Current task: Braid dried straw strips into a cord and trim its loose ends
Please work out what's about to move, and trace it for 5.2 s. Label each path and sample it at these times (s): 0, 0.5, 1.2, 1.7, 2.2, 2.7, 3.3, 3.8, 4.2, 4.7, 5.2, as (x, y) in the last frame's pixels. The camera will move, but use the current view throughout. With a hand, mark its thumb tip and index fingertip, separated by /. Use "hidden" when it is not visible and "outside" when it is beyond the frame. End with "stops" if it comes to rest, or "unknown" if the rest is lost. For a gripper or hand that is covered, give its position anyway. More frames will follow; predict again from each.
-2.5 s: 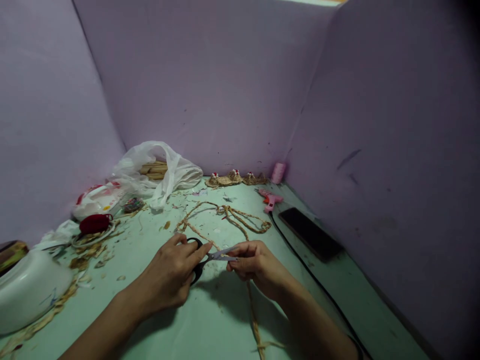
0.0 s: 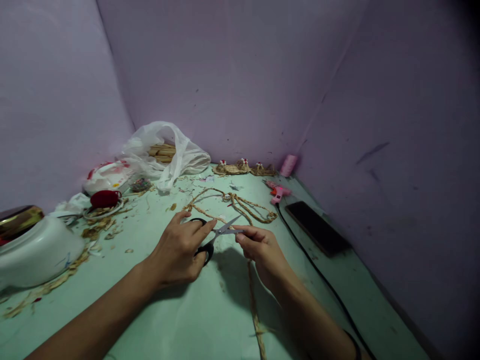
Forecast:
black-handled scissors: (214, 237) (213, 237) (215, 236) (213, 240) (209, 243) (181, 210) (188, 205) (204, 219) (212, 237) (211, 237) (186, 210)
braided straw cord: (233, 229) (234, 231) (235, 228) (231, 234) (228, 236) (220, 240) (212, 246) (235, 223) (233, 229) (232, 235) (228, 228)
left hand: (201, 248)/(218, 223) (198, 246)/(218, 224) (201, 248)/(218, 223) (199, 252)/(220, 228) (196, 252)/(218, 235) (199, 216)/(191, 208) (213, 216)/(200, 205) (208, 236)/(211, 219) (201, 251)/(220, 224) (195, 247)/(217, 226) (201, 219)/(197, 211)
right hand: (235, 238)/(230, 229) (234, 239)/(228, 233) (236, 233)/(233, 229) (232, 240)/(227, 234) (230, 242)/(225, 239) (223, 248)/(224, 246) (212, 254)/(209, 255) (235, 230)/(230, 229) (232, 236)/(228, 230) (230, 240)/(225, 237) (230, 237)/(224, 231)

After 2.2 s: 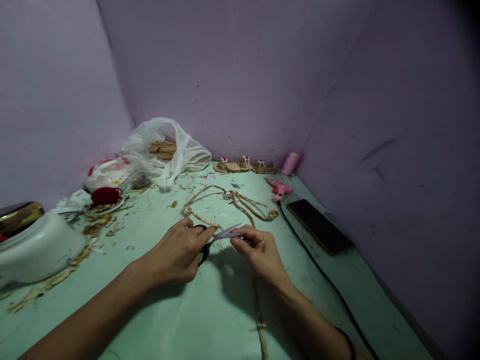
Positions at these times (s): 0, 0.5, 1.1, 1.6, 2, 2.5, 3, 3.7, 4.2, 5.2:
black-handled scissors: (211, 240) (182, 207) (189, 202) (206, 216) (213, 235) (212, 235) (186, 207) (157, 196) (135, 215) (135, 215)
braided straw cord: (229, 234) (221, 238) (213, 244) (237, 221) (234, 226) (233, 232) (230, 225) (218, 238) (218, 239) (199, 258)
left hand: (197, 250)/(219, 232) (201, 213)/(192, 205) (214, 214)/(201, 202) (209, 233)/(212, 217) (202, 248)/(221, 222) (196, 244)/(218, 224) (202, 216)/(198, 208) (164, 211)/(163, 207) (201, 213)/(198, 225) (191, 207)/(189, 202)
right hand: (231, 240)/(226, 237) (224, 246)/(225, 244) (213, 252)/(210, 253) (236, 227)/(232, 227) (233, 234)/(229, 228) (232, 238)/(227, 235) (232, 235)/(226, 228) (219, 248)/(214, 239) (217, 249)/(212, 239) (205, 274)/(202, 274)

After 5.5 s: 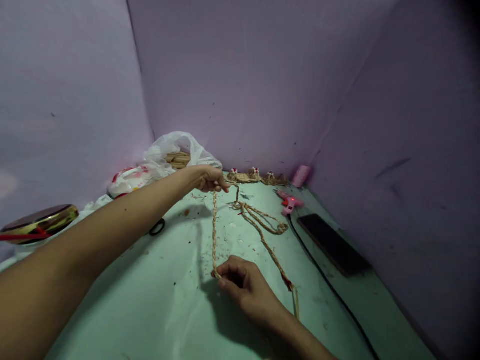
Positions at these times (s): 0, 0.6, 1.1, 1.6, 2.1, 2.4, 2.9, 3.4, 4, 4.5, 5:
black-handled scissors: (158, 225) (158, 225) (158, 225) (158, 225) (158, 225) (158, 225) (158, 225) (164, 218) (169, 210) (217, 232) (217, 242)
braided straw cord: (215, 250) (230, 229) (220, 248) (226, 248) (225, 250) (223, 255) (228, 245) (235, 238) (238, 238) (241, 233) (238, 242)
left hand: (229, 162)/(228, 158) (215, 195)/(210, 190) (226, 227)/(225, 230) (233, 229)/(231, 233) (223, 222)/(223, 223) (229, 229)/(227, 232) (231, 226)/(230, 226) (179, 217)/(175, 220) (166, 215)/(166, 208) (205, 244)/(216, 230) (201, 253)/(222, 235)
right hand: (219, 281)/(217, 279) (230, 239)/(228, 236) (218, 261)/(218, 263) (220, 261)/(218, 266) (222, 271)/(216, 257) (220, 275)/(213, 273) (223, 256)/(222, 246) (236, 243)/(234, 243) (239, 241)/(236, 241) (244, 238)/(241, 236) (239, 249)/(235, 243)

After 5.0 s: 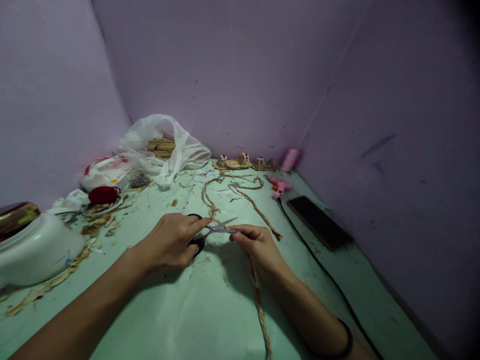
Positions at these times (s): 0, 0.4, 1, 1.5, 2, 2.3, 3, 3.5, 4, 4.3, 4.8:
black-handled scissors: (207, 231) (208, 235) (155, 207) (150, 212) (150, 212) (150, 212) (150, 212) (150, 212) (155, 208) (158, 203) (192, 224)
braided straw cord: (229, 229) (229, 232) (226, 231) (213, 250) (212, 235) (209, 225) (215, 235) (218, 226) (226, 225) (227, 227) (235, 219)
left hand: (191, 243)/(213, 223) (190, 246)/(216, 229) (158, 214)/(153, 220) (221, 221)/(219, 217) (204, 194)/(199, 192) (203, 190)/(199, 194) (215, 212)/(214, 214) (208, 201)/(206, 208) (151, 225)/(154, 220) (154, 216)/(158, 205) (201, 229)/(202, 216)
right hand: (231, 236)/(226, 230) (230, 237)/(228, 240) (229, 235)/(225, 234) (215, 259)/(209, 260) (213, 251)/(211, 255) (210, 243)/(211, 233) (210, 252)/(202, 243) (219, 237)/(215, 237) (226, 233)/(221, 226) (225, 239)/(221, 225) (234, 223)/(228, 224)

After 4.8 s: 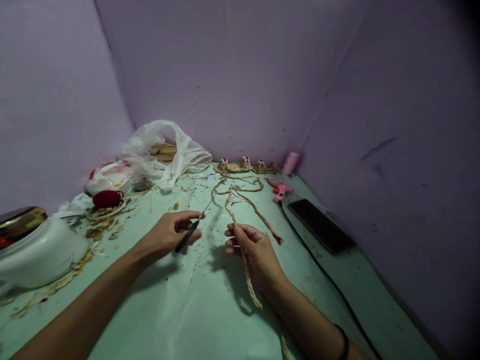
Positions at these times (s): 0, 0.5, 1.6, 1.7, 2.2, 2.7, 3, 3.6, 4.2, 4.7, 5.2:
black-handled scissors: (193, 228) (211, 236) (207, 230) (210, 235) (210, 241) (202, 225) (198, 215) (205, 201) (204, 198) (214, 208) (219, 232)
braided straw cord: (235, 223) (229, 228) (230, 229) (232, 227) (221, 235) (222, 233) (220, 234) (217, 240) (220, 232) (224, 233) (236, 224)
left hand: (202, 233)/(202, 219) (200, 250)/(215, 224) (196, 245)/(211, 224) (198, 249)/(215, 226) (196, 255)/(216, 231) unknown
right hand: (234, 227)/(228, 228) (230, 237)/(226, 228) (234, 241)/(229, 234) (234, 235)/(227, 231) (227, 246)/(219, 238) (228, 243)/(227, 253) (226, 244)/(220, 238) (221, 255)/(215, 254) (220, 249)/(216, 238) (221, 242)/(215, 241) (236, 231)/(236, 229)

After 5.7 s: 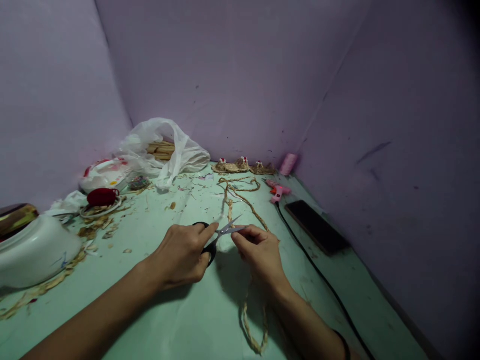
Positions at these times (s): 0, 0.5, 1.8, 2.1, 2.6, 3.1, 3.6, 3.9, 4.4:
black-handled scissors: (217, 235) (219, 236) (193, 209) (204, 215) (211, 232) (212, 236) (213, 236) (212, 239) (193, 213)
braided straw cord: (232, 226) (234, 223) (211, 241) (215, 238) (234, 228) (229, 231) (231, 228) (227, 231) (226, 240)
left hand: (205, 250)/(219, 225) (206, 248)/(221, 238) (209, 219)/(199, 206) (216, 222)/(209, 216) (195, 247)/(217, 221) (196, 249)/(219, 225) (195, 250)/(222, 233) (195, 252)/(222, 234) (207, 220)/(203, 213)
right hand: (234, 234)/(230, 236) (235, 232)/(233, 232) (210, 251)/(207, 258) (217, 245)/(213, 245) (233, 236)/(232, 231) (230, 242)/(229, 236) (231, 241)/(231, 239) (230, 245)/(228, 241) (225, 249)/(226, 243)

